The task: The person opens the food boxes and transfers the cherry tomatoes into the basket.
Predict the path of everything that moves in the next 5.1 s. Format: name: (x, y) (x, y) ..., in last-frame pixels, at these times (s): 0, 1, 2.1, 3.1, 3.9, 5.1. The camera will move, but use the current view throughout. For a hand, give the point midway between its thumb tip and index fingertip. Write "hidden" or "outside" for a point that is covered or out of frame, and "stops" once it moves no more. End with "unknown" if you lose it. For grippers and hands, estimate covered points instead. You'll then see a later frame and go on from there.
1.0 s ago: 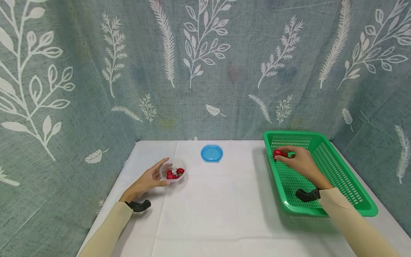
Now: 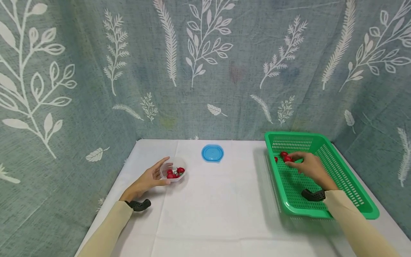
large red cherry tomato: (288, 159) (296, 191) stops
right hand: (277, 160) (277, 164) (247, 147) (189, 161) (167, 174) (160, 177)

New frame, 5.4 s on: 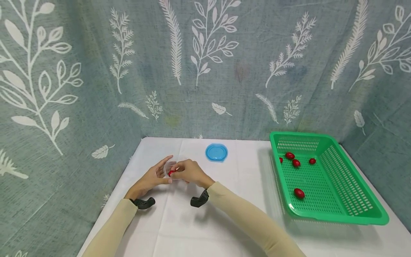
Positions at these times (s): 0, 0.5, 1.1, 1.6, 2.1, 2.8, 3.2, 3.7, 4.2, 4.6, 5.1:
small red cherry tomato: (171, 173) (174, 172) (184, 161) (195, 154) (204, 151) (227, 149) (238, 149) (256, 149) (273, 153) (284, 156) (291, 161)
right hand: (164, 174) (167, 172) (176, 162) (187, 156) (195, 153) (217, 151) (229, 151) (246, 151) (263, 154) (274, 157) (281, 161)

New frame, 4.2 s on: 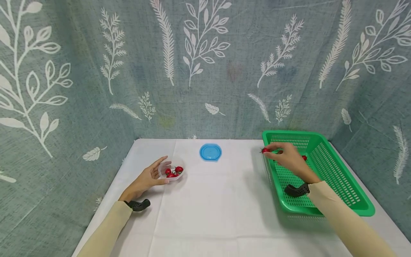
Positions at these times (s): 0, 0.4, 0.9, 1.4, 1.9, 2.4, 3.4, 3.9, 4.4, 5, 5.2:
small red cherry tomato: (265, 151) (276, 153) (283, 159) (286, 161) (277, 170) stops
right hand: (256, 152) (267, 155) (273, 159) (276, 162) (274, 158) (254, 151) (197, 154) (176, 166) (167, 172) stops

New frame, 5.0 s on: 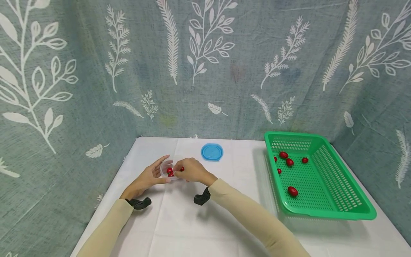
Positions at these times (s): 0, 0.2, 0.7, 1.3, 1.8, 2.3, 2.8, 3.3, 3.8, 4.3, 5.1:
plump red cherry tomato: (179, 168) (179, 168) (178, 168) (176, 168) (177, 168) (176, 169) (177, 171) (177, 171) (180, 168) (190, 161) (223, 152)
right hand: (167, 173) (167, 174) (171, 176) (168, 176) (169, 176) (168, 176) (168, 175) (169, 174) (171, 170) (182, 162) (214, 153)

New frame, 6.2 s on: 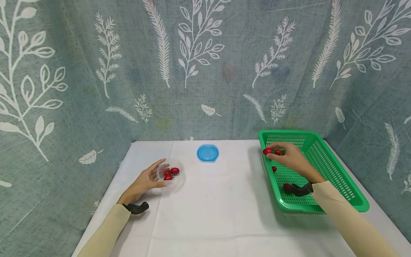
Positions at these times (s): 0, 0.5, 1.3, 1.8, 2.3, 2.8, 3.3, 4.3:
plump red cherry tomato: (268, 151) (283, 158) (276, 183) stops
right hand: (258, 153) (274, 158) (279, 161) (266, 153) (245, 148) (221, 152) (201, 155) (168, 170)

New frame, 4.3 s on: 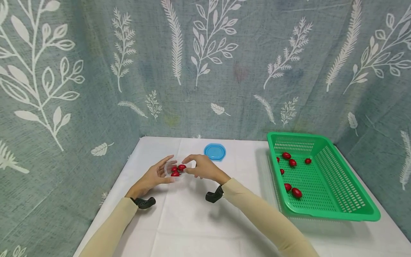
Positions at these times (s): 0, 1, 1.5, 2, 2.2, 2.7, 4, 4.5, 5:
red cherry tomato with stem: (182, 167) (182, 167) (181, 169) (180, 171) (181, 171) (179, 171) (193, 157) (205, 154) (223, 151)
right hand: (176, 167) (171, 169) (172, 174) (170, 174) (171, 174) (171, 173) (184, 159) (196, 156) (213, 153)

